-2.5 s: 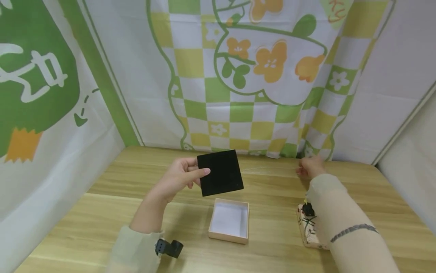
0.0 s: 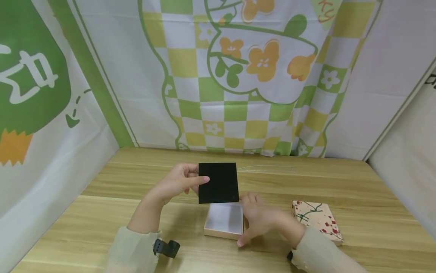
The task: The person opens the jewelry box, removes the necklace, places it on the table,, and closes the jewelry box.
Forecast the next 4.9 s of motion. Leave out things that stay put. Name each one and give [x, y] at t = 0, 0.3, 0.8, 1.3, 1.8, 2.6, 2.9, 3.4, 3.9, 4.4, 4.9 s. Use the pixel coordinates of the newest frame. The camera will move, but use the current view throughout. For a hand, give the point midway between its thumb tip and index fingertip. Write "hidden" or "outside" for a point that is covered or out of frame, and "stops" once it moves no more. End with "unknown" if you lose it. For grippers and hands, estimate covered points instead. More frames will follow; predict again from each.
black square foam insert: [219, 183] [218, 183] [218, 184] [218, 181] [223, 183] [225, 189] [224, 190] [223, 189] [225, 183] [224, 184] [218, 191]
peach jewelry box base: [224, 220] [223, 220] [224, 216] [228, 195] [229, 187] [226, 190] [225, 190] [224, 190] [226, 184] [225, 185] [218, 192]
left hand: [195, 180] [195, 180] [195, 180] [196, 178] [208, 179] [213, 183] [212, 184] [207, 187] [208, 163] [206, 164] [202, 167]
right hand: [231, 216] [230, 217] [231, 212] [234, 190] [235, 184] [235, 188] [233, 188] [232, 189] [234, 185] [234, 186] [230, 190]

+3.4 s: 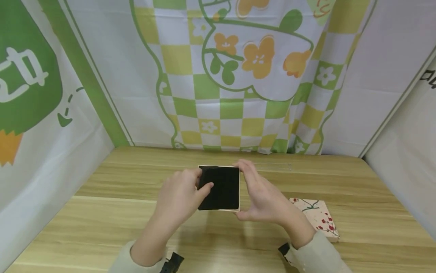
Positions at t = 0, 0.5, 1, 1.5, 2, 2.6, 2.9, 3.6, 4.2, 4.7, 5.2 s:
black square foam insert: [219, 188] [221, 181] [219, 183] [214, 190] [224, 174] [225, 175] [226, 180] [231, 181] stops
peach jewelry box base: [219, 189] [222, 183] [220, 183] [213, 191] [224, 175] [225, 175] [226, 179] [232, 180] stops
left hand: [202, 186] [203, 162] [201, 162] [197, 166] [201, 174] [206, 174] [206, 175] [213, 181] stops
right hand: [228, 188] [230, 184] [230, 184] [225, 188] [233, 178] [234, 177] [235, 180] [240, 180] [241, 179] [257, 173] [277, 180]

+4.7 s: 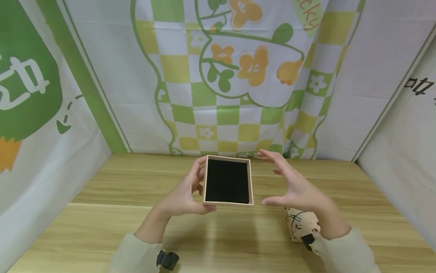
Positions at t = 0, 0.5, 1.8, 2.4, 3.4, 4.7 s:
peach jewelry box base: [228, 180] [229, 180] [230, 180] [231, 181] [224, 187] [226, 189]
floral jewelry box lid: [307, 224] [307, 224] [297, 214] [269, 173] [230, 177] [231, 181]
right hand: [253, 176] [273, 182] [280, 213] [255, 175] [219, 181] [214, 187]

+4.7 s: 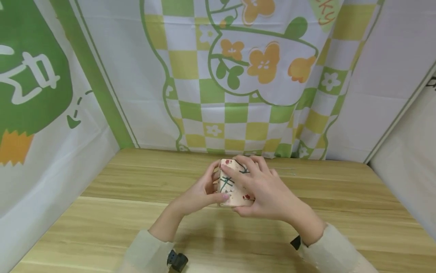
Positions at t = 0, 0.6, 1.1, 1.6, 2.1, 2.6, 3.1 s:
peach jewelry box base: [233, 189] [239, 184] [241, 178] [239, 172] [225, 172] [218, 177] [217, 179]
floral jewelry box lid: [240, 183] [239, 179] [241, 173] [239, 167] [225, 167] [218, 171] [218, 172]
left hand: [224, 176] [220, 173] [218, 164] [219, 167] [208, 169] [204, 173] [207, 175]
right hand: [221, 187] [255, 179] [250, 176] [245, 170] [231, 170] [219, 175] [221, 175]

